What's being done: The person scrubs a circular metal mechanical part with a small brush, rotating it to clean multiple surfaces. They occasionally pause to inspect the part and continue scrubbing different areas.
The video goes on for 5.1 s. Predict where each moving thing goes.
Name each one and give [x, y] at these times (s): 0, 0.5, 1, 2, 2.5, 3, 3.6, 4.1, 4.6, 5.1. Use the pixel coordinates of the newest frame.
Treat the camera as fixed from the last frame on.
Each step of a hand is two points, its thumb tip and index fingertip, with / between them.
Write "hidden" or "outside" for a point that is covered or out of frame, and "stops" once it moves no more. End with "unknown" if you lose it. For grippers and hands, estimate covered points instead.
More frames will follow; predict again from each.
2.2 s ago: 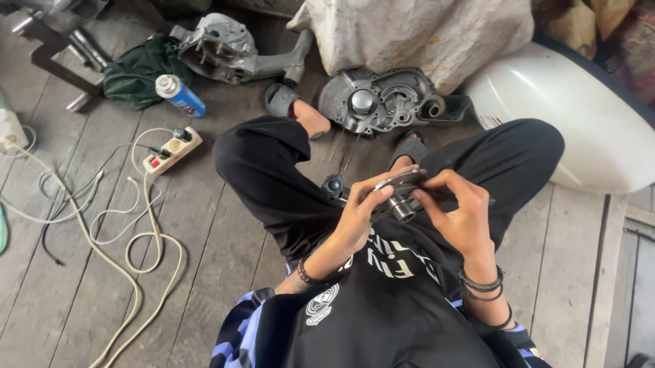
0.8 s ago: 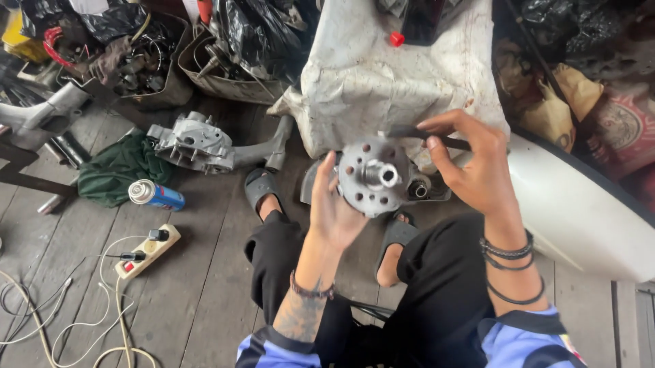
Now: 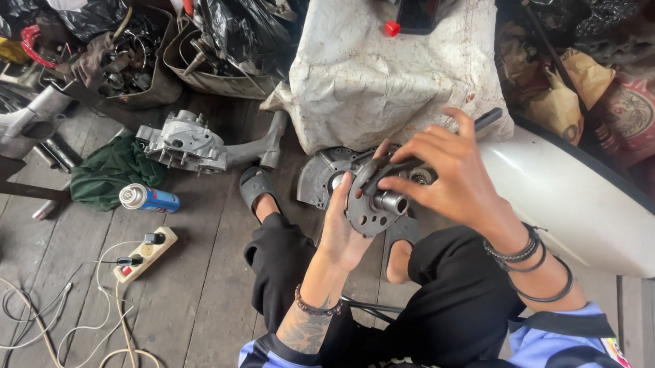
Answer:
perforated metal disc with shaft: [378, 197] [384, 201] [376, 202] [373, 200] [370, 203] [374, 205] stops
long dark gray scrubbing tool: [435, 149] [437, 157] [429, 159] [423, 165] [423, 166] [432, 161] [430, 164] [432, 161] [424, 168] [423, 171]
left hand: [350, 169]/[386, 146] [371, 177]/[402, 155] [362, 182]/[392, 156] [363, 188]/[390, 155] [360, 185]/[387, 154] [360, 187]/[388, 156] [361, 188]/[390, 158] stops
right hand: [379, 183]/[401, 162] [383, 192]/[405, 167] [375, 196]/[395, 173] [373, 204]/[391, 177] [374, 199]/[395, 175] [382, 192]/[405, 169] [380, 198]/[402, 173] [378, 200]/[398, 173] [375, 207]/[392, 182] [372, 212]/[389, 183]

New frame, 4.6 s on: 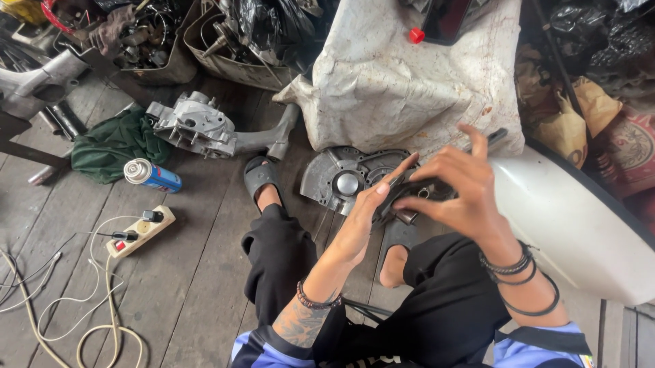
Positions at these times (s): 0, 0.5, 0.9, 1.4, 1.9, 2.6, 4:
left hand: [386, 183]/[414, 157] [385, 185]/[414, 158] [385, 183]/[412, 156] [383, 181]/[410, 158] [375, 174]/[407, 168] [381, 172]/[418, 175] [394, 186]/[419, 159]

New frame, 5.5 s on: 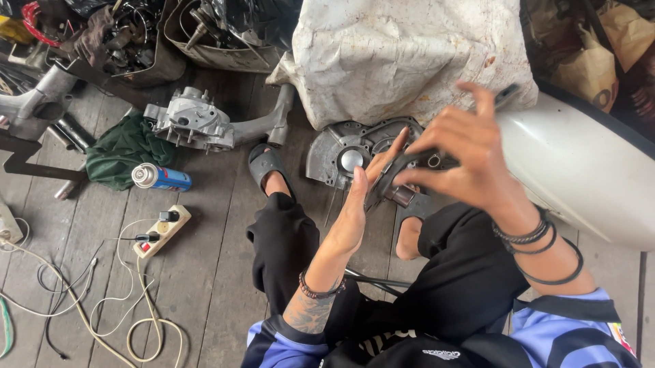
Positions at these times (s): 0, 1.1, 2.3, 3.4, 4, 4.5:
perforated metal disc with shaft: [387, 181] [380, 178] [384, 182] [376, 177] [382, 184] [408, 199]
long dark gray scrubbing tool: [450, 135] [428, 161] [454, 175] [453, 165] [457, 144] [488, 134]
left hand: [358, 165]/[407, 136] [364, 176]/[370, 131] [407, 205]/[386, 130] [403, 197]/[372, 126] [401, 208]/[394, 139] [425, 226]/[430, 164]
right hand: [391, 181]/[415, 154] [386, 183]/[395, 157] [425, 188]/[435, 173] [420, 168]/[433, 153] [451, 153]/[442, 144] [458, 172]/[450, 172]

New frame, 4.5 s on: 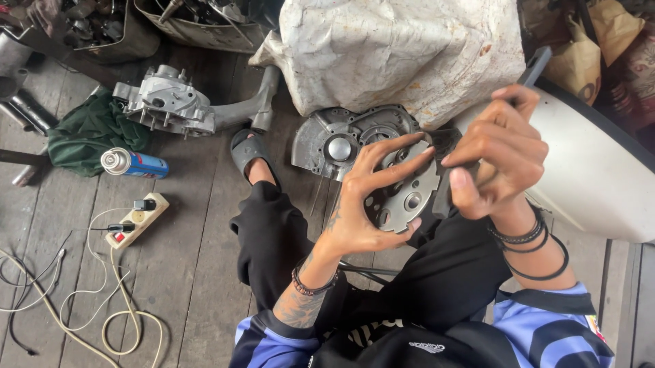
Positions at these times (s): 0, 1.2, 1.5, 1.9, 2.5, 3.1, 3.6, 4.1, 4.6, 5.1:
perforated metal disc with shaft: [405, 189] [387, 179] [386, 175] [387, 177] [392, 178] [388, 176] [382, 175] [376, 178] [373, 171] [349, 165]
long dark gray scrubbing tool: [491, 123] [455, 126] [456, 124] [459, 124] [463, 123] [459, 125] [428, 142] [442, 121] [420, 140] [405, 141]
left hand: [423, 218]/[430, 153] [365, 174]/[408, 130] [367, 174]/[402, 129] [370, 172]/[401, 128] [376, 172]/[406, 130] [378, 167]/[405, 129] [375, 159]/[411, 126] [391, 174]/[399, 125] [373, 164]/[386, 117] [314, 155]/[344, 104]
right hand: [460, 163]/[449, 162] [401, 168]/[425, 138] [397, 163]/[416, 145] [400, 159]/[422, 141] [401, 164]/[419, 145] [387, 175]/[404, 157] [383, 170]/[401, 164] [402, 155]/[377, 154] [417, 143]/[417, 125] [405, 149]/[412, 149]

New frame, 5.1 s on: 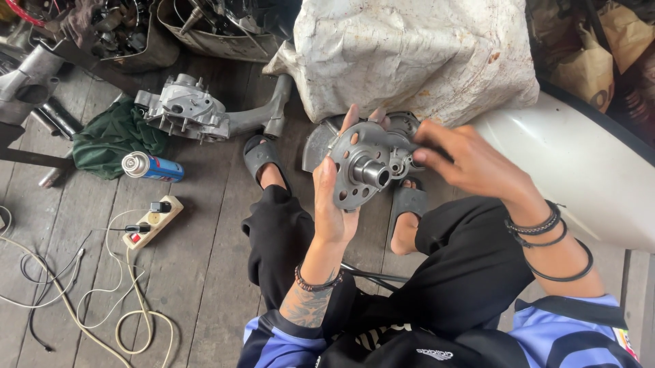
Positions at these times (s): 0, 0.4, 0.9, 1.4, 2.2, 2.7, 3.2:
left hand: [327, 157]/[355, 110] [323, 164]/[358, 122] [322, 166]/[358, 123] [319, 165]/[351, 114] [325, 169]/[360, 123] [327, 170]/[360, 140] [328, 171]/[362, 137]
right hand: [415, 154]/[422, 154] [420, 156]/[406, 147] [417, 159]/[407, 156] [417, 157]/[403, 154] [420, 158]/[402, 148] [425, 157]/[406, 146] [426, 155]/[409, 152]

